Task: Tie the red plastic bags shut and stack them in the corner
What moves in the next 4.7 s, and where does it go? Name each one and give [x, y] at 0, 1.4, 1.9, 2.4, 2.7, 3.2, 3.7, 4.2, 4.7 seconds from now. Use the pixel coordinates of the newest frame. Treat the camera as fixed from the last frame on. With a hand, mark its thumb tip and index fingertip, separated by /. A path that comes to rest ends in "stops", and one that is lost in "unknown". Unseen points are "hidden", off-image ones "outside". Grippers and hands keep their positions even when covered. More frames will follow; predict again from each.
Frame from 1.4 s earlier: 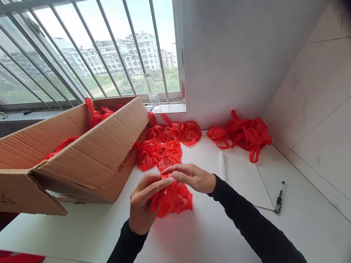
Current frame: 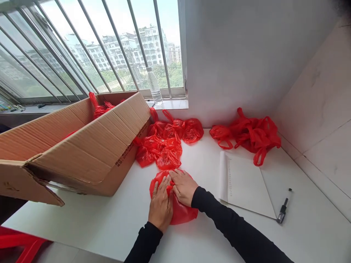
red plastic bag: [174, 199] [186, 146] stops
red plastic bag of wrapped sweets: [220, 134] [220, 134] [218, 130] [211, 138] [192, 166] [183, 181] [188, 185] [195, 193] [194, 193]
left hand: [170, 191]/[172, 176] [191, 152]/[192, 143] [184, 162]/[190, 153] [183, 168]/[185, 162] [180, 169]/[185, 161] [172, 167]/[183, 167] [175, 176]/[172, 167] [184, 180]/[184, 178] [180, 178]/[179, 175]
right hand: [172, 187]/[169, 173] [202, 154]/[199, 151] [219, 134]/[225, 124] [218, 128]/[216, 129] [201, 154]/[199, 156] [205, 191]/[189, 186] [200, 172]/[193, 166] [202, 173]/[195, 174] [199, 173]/[200, 173]

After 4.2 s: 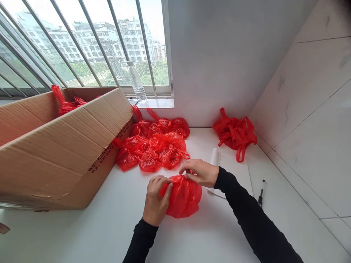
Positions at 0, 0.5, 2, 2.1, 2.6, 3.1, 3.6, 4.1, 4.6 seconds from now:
red plastic bag of wrapped sweets: [182, 196] [183, 196] [171, 195] [171, 196] [169, 201] [165, 205] [166, 205] [166, 210] [164, 212]
left hand: [170, 184]/[170, 182] [165, 182]/[165, 179] [152, 188]/[146, 184] [151, 192]/[147, 185] [154, 199]/[149, 192] [153, 200]/[154, 196] [154, 201]/[154, 203] [153, 207]/[152, 213] [150, 212]/[145, 225]
right hand: [188, 175]/[181, 176] [185, 175]/[186, 175] [184, 196]/[179, 196] [184, 199]/[181, 196] [174, 183]/[174, 187] [178, 196]/[174, 197] [178, 199]/[175, 199] [181, 220]/[174, 218] unknown

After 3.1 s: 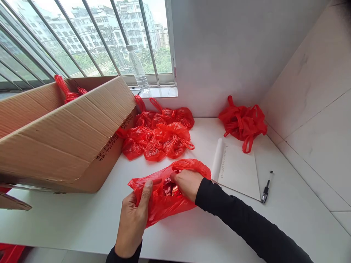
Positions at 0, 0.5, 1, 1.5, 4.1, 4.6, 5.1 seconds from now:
red plastic bag of wrapped sweets: [167, 191] [168, 192] [168, 196] [167, 199] [190, 151] [183, 155] [186, 158]
left hand: [156, 187]/[157, 183] [157, 188]/[157, 190] [156, 193]/[156, 198] [153, 198]/[149, 209] unknown
right hand: [181, 184]/[177, 185] [181, 186]/[178, 187] [184, 206]/[177, 204] unknown

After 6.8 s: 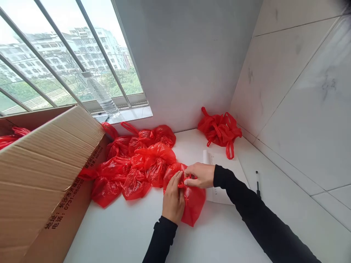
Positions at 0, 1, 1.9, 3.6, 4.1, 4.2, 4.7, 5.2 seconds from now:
red plastic bag with long handles: [227, 130] [227, 130] [227, 130] [221, 127] [217, 128] [200, 140] [168, 198] [175, 189]
red plastic bag of wrapped sweets: [188, 196] outside [102, 183] hidden [113, 145] stops
left hand: [180, 186]/[182, 173] [88, 258]/[85, 247] [90, 183]/[88, 185] unknown
right hand: [185, 183]/[190, 183] outside outside [228, 131]/[229, 132] [230, 119]/[227, 122] [213, 130]/[212, 134] [179, 186]/[178, 173] [186, 186]/[184, 173]

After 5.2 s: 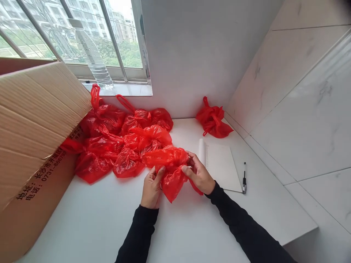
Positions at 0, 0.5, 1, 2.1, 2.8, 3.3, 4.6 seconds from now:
red plastic bag with long handles: [171, 169] [167, 171] [165, 173] [161, 171] [159, 170] [163, 162] [160, 163]
left hand: [166, 168]/[167, 162] [167, 170]/[165, 162] [165, 171]/[163, 164] [165, 174]/[162, 169] [155, 167]/[156, 163] [166, 172]/[163, 166] [167, 173]/[161, 164]
right hand: [185, 166]/[182, 155] [183, 143]/[179, 155] [172, 151]/[167, 152] [173, 155]/[167, 155] [168, 183]/[162, 170] [169, 171]/[168, 167] [172, 171]/[169, 165]

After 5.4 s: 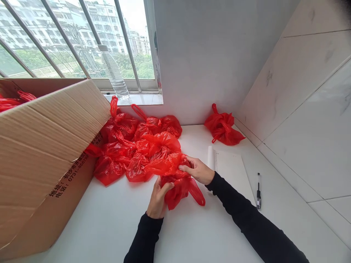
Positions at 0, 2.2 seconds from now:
red plastic bag with long handles: [174, 180] [110, 157]
left hand: [176, 181]/[173, 172] [119, 140]/[111, 134]
right hand: [178, 168]/[173, 163] [197, 153]/[191, 161]

